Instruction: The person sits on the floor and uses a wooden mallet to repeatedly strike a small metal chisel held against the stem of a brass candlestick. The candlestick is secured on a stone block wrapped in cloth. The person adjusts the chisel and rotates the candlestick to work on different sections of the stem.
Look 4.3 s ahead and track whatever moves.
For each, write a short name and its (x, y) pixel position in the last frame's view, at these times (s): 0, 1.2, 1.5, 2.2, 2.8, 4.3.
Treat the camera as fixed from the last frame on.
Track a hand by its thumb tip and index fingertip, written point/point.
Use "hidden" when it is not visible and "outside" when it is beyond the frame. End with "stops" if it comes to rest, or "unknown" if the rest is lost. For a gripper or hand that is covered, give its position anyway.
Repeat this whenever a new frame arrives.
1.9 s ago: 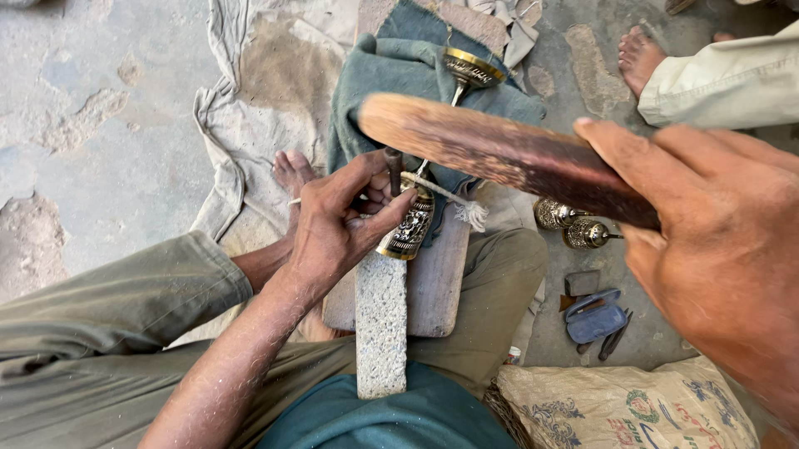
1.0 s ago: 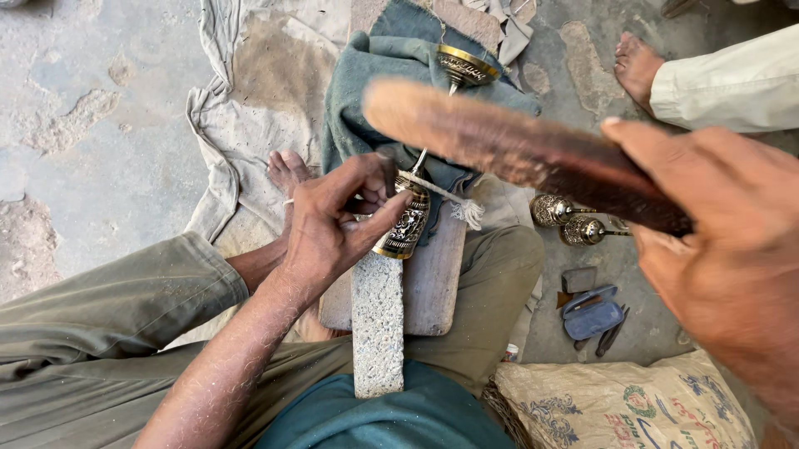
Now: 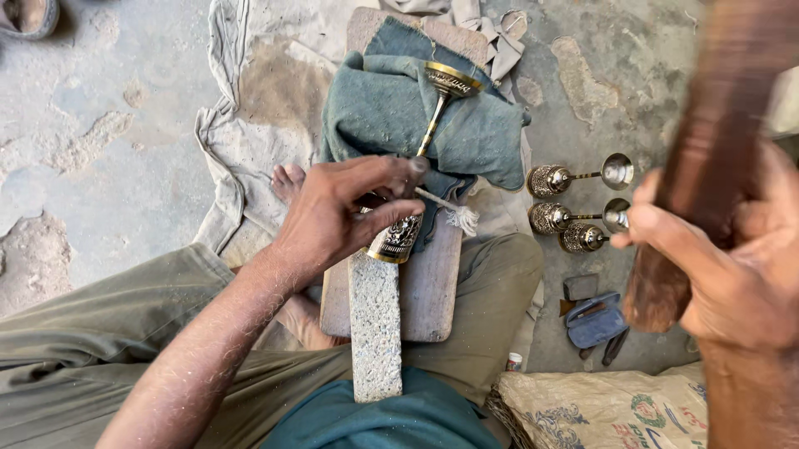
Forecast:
wooden mallet stick: (712, 150) (580, 219) (574, 218) (551, 236) (536, 238) (556, 204)
small metal chisel: (412, 178) (439, 186) (440, 189) (446, 192) (447, 196) (439, 190)
left hand: (414, 212)/(414, 168) (430, 216)/(445, 167) (432, 216)/(447, 167) (431, 222)/(454, 179) (433, 222)/(453, 178) (432, 216)/(450, 169)
right hand: (632, 217)/(671, 138) (595, 282)/(614, 212) (588, 276)/(621, 206) (553, 307)/(579, 268) (537, 300)/(560, 277) (576, 274)/(586, 241)

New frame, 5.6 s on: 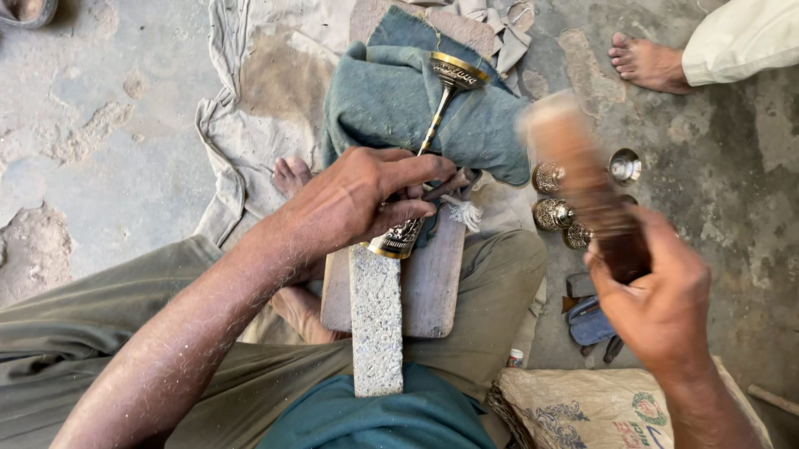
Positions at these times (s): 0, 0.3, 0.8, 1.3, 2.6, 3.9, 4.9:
wooden mallet stick: (587, 190) (701, 196) (519, 331) (513, 330) (526, 272) (507, 243) (502, 243)
small metal chisel: (444, 188) (444, 188) (333, 208) (341, 193) (420, 183) (445, 206) (444, 206)
left hand: (436, 212)/(454, 163) (431, 214)/(450, 170) (350, 217)/(342, 194) (388, 242)/(358, 189) (415, 215)/(426, 178) (427, 222)/(455, 198) (431, 222)/(455, 194)
right hand: (593, 258)/(607, 212) (598, 254)/(618, 217) (431, 284)/(446, 276) (429, 281)/(444, 273) (429, 296)/(447, 275) (506, 287)/(524, 256) (519, 296)/(531, 264)

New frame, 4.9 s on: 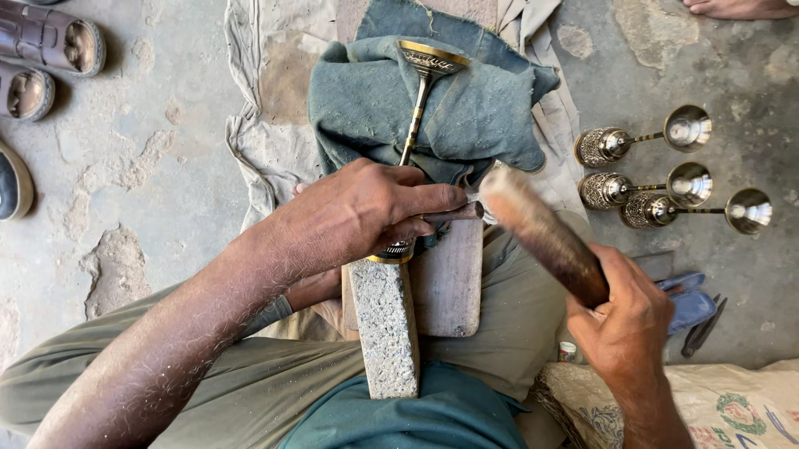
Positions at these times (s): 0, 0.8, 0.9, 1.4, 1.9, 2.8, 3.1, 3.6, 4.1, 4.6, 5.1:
wooden mallet stick: (546, 237) (561, 235) (681, 230) (660, 201) (613, 169) (681, 341) (628, 251) (726, 172) (541, 201) (523, 196) (559, 132)
small metal chisel: (452, 213) (454, 213) (455, 214) (414, 184) (416, 183) (341, 165) (387, 191) (389, 196) (392, 198) (388, 197) (396, 195)
left hand: (438, 232)/(465, 199) (441, 244)/(469, 203) (446, 244)/(477, 203) (421, 215)/(397, 197) (418, 215)/(394, 197) (364, 199)/(340, 164) (389, 232)/(382, 193) (394, 228)/(388, 179) (398, 227)/(385, 183) (397, 225)/(384, 176) (400, 228)/(393, 185)
right hand: (571, 296)/(581, 259) (583, 286)/(599, 244) (588, 275)/(615, 243) (603, 268)/(625, 251) (648, 245)/(680, 192) (540, 302)/(588, 290) (500, 270)/(520, 252) (632, 261)/(656, 218) (636, 239)/(624, 176) (598, 245)/(592, 167) (634, 267)/(642, 203)

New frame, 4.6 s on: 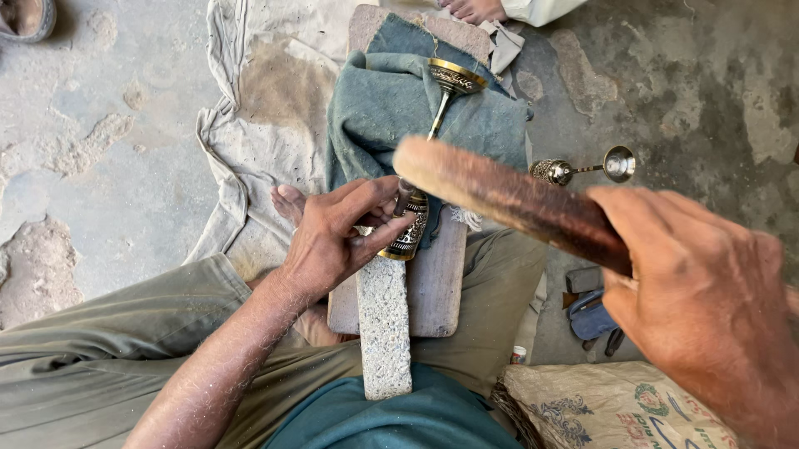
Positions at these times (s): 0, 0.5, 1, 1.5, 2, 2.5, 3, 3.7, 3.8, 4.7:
wooden mallet stick: (531, 203) (551, 157) (524, 203) (523, 213) (540, 210) (567, 216) (639, 227) (528, 197) (526, 167) (546, 153)
small metal chisel: (402, 198) (409, 198) (413, 199) (420, 204) (413, 195) (434, 207) (395, 199) (400, 191) (402, 193) (409, 196)
left hand: (407, 224)/(401, 179) (408, 228)/(408, 188) (412, 228)/(412, 193) (418, 228)/(419, 188) (416, 227)/(412, 185) (424, 230)/(437, 192) (410, 224)/(391, 201) (412, 222)/(401, 181) (412, 223)/(403, 183) (417, 223)/(413, 187)
right hand: (587, 243)/(587, 183) (602, 264)/(610, 215) (592, 256)/(596, 215) (595, 263)/(597, 222) (560, 281)/(596, 235) (553, 281)/(580, 263) (566, 314)/(582, 282) (607, 243)/(605, 194) (605, 237)/(615, 190) (601, 257)/(609, 206)

